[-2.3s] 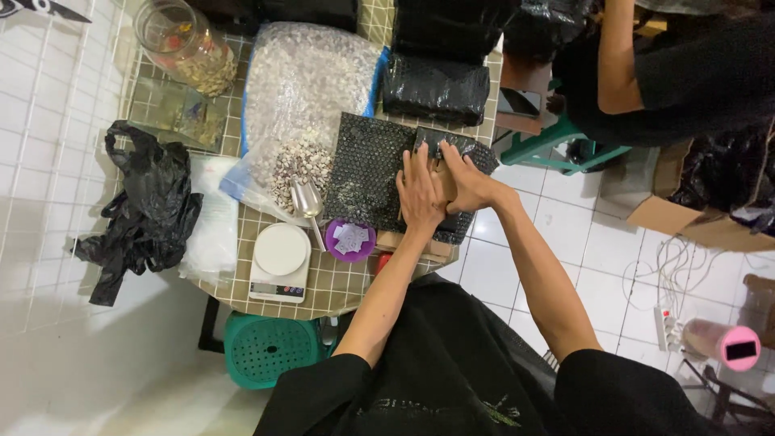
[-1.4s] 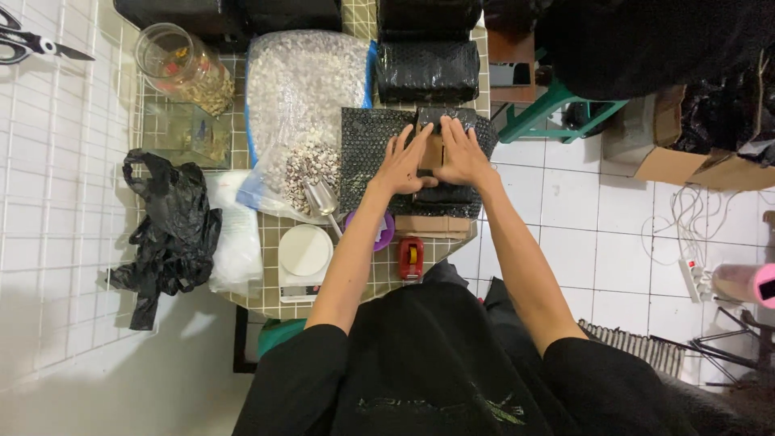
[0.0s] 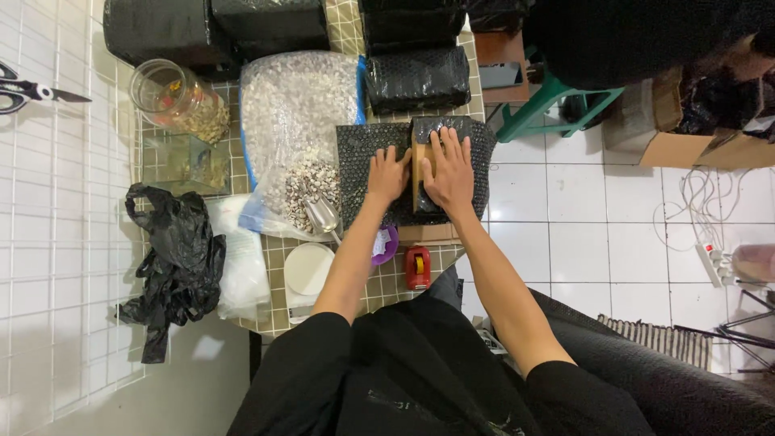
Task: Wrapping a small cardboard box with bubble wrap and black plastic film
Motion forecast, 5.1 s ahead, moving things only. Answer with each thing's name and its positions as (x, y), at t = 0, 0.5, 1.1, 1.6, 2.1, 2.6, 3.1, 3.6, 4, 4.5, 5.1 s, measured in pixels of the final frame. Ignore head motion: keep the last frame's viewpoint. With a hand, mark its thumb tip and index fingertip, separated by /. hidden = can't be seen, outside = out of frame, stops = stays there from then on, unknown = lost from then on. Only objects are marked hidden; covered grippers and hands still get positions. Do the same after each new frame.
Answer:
left hand: (408, 171)/(411, 152) (411, 130)/(419, 109) (429, 128)/(441, 118) (421, 120)/(426, 105) (410, 106)/(425, 103) (415, 113)/(427, 121) (425, 123)/(423, 123) (424, 128)/(427, 130) (423, 136)/(421, 137) (406, 149)/(421, 133) (417, 189)/(413, 178)

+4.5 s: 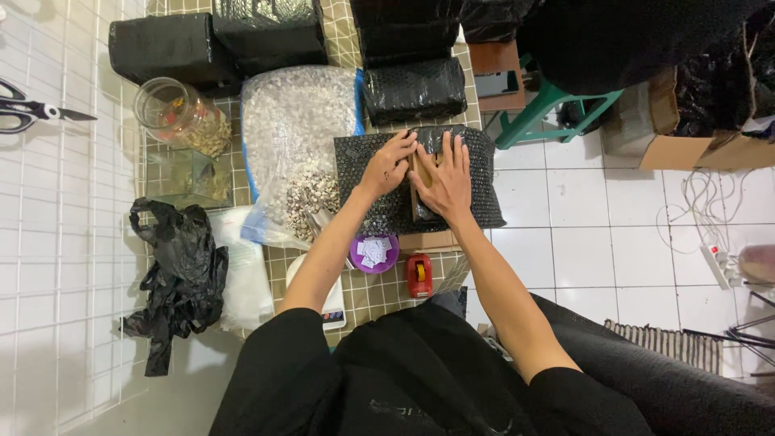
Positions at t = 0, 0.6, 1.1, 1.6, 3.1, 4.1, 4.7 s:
left hand: (402, 159)/(417, 143) (414, 198)/(410, 187) (408, 223)/(402, 222) (421, 218)/(415, 223) (427, 204)/(426, 205) (425, 203)/(422, 186) (420, 197)/(412, 183)
right hand: (410, 173)/(418, 145) (410, 170)/(416, 147) (415, 169)/(418, 147) (419, 167)/(422, 146) (421, 167)/(424, 146) (424, 167)/(426, 147) (411, 177)/(425, 146)

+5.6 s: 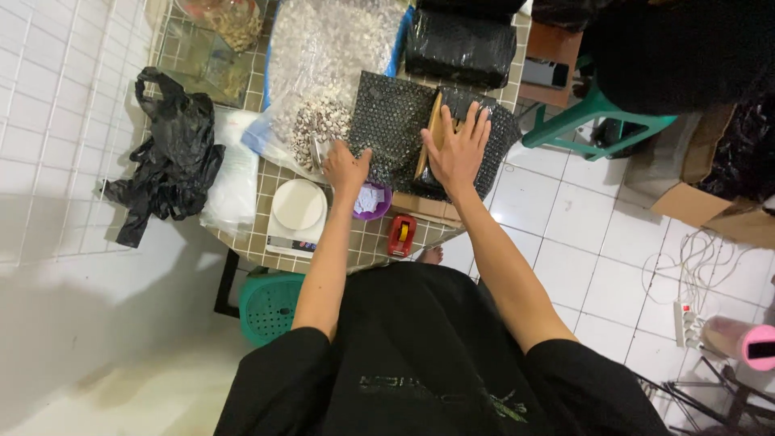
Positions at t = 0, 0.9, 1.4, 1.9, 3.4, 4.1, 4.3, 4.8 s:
black bubble wrap sheet: (424, 136) (427, 130) (442, 133) (457, 138) (470, 137) (463, 142) (457, 143) (455, 145)
left hand: (369, 150)/(345, 146) (371, 122)/(364, 128) (403, 119)/(401, 117) (434, 117)/(427, 119) (445, 126)/(450, 113) (452, 134)/(456, 118) (474, 149)/(469, 128) (477, 163)/(465, 127)
right hand: (421, 129)/(445, 105) (424, 125)/(446, 104) (430, 123)/(447, 103) (433, 122)/(446, 103) (450, 126)/(451, 124) (454, 118)/(472, 103) (455, 104)/(474, 109) (474, 108)/(493, 96)

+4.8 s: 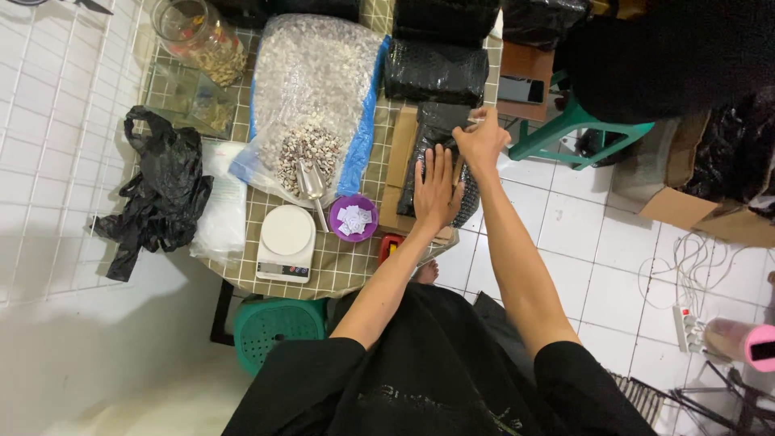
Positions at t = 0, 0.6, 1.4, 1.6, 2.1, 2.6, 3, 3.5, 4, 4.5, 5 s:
right hand: (457, 131)/(474, 119) (426, 101)/(428, 104) (429, 101)/(429, 100) (430, 103)/(431, 99) (431, 104)/(441, 96) (429, 99)/(446, 100) (451, 117)/(460, 105) (466, 116)/(478, 108) (479, 141)/(479, 123) (475, 143)/(467, 121) (462, 131)/(466, 113)

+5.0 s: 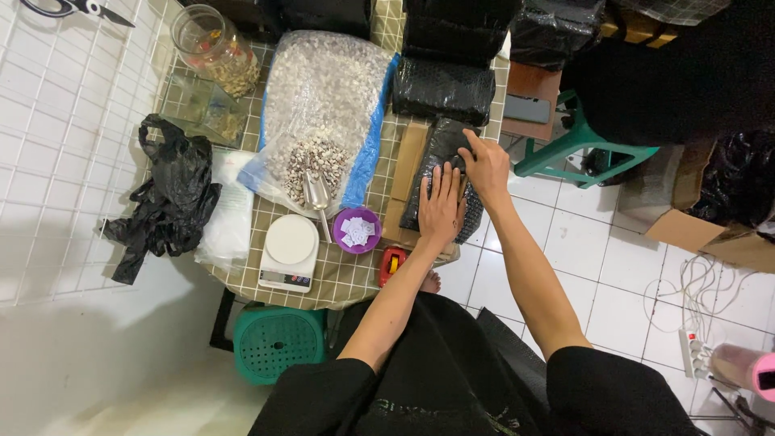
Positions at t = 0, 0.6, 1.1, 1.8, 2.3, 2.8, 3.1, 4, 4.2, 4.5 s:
left hand: (466, 196)/(458, 168) (466, 195)/(459, 168) (466, 196)/(455, 167) (468, 198)/(454, 166) (412, 229)/(398, 194) (400, 224)/(402, 205) (400, 221)/(402, 207) (428, 225)/(439, 216) (434, 227)/(435, 224) (441, 228)/(436, 230)
right hand: (460, 149)/(464, 132) (462, 149)/(465, 138) (456, 167)/(460, 146) (463, 183)/(457, 138) (447, 218)/(457, 139) stops

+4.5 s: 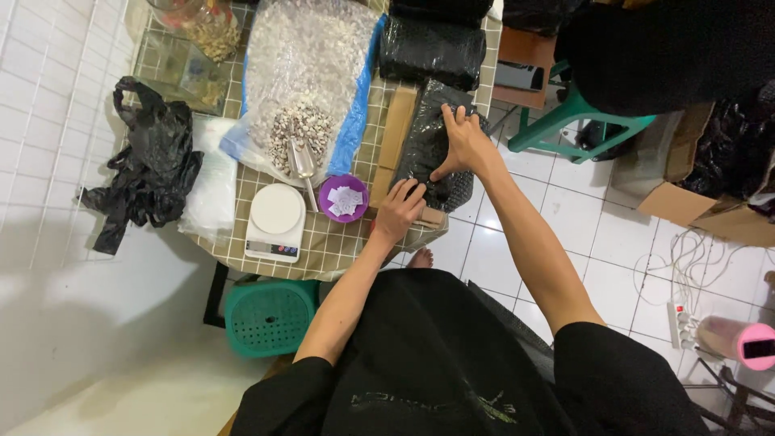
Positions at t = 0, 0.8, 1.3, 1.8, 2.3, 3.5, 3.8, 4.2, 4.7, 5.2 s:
left hand: (425, 196)/(420, 198) (423, 195)/(428, 190) (431, 195)/(431, 196) (443, 188)/(431, 191) (419, 185)/(428, 162) (428, 194)/(451, 113) (423, 192)/(450, 114) (421, 175)/(458, 113) (421, 175)/(458, 115) (433, 196)/(454, 117)
right hand: (429, 185)/(446, 105) (436, 185)/(443, 108) (449, 183)/(445, 114) (449, 180)/(444, 116) (449, 176)/(444, 116) (450, 173)/(451, 98) (447, 172)/(450, 101) (450, 168)/(454, 100) (457, 166)/(451, 103) (464, 167)/(475, 147)

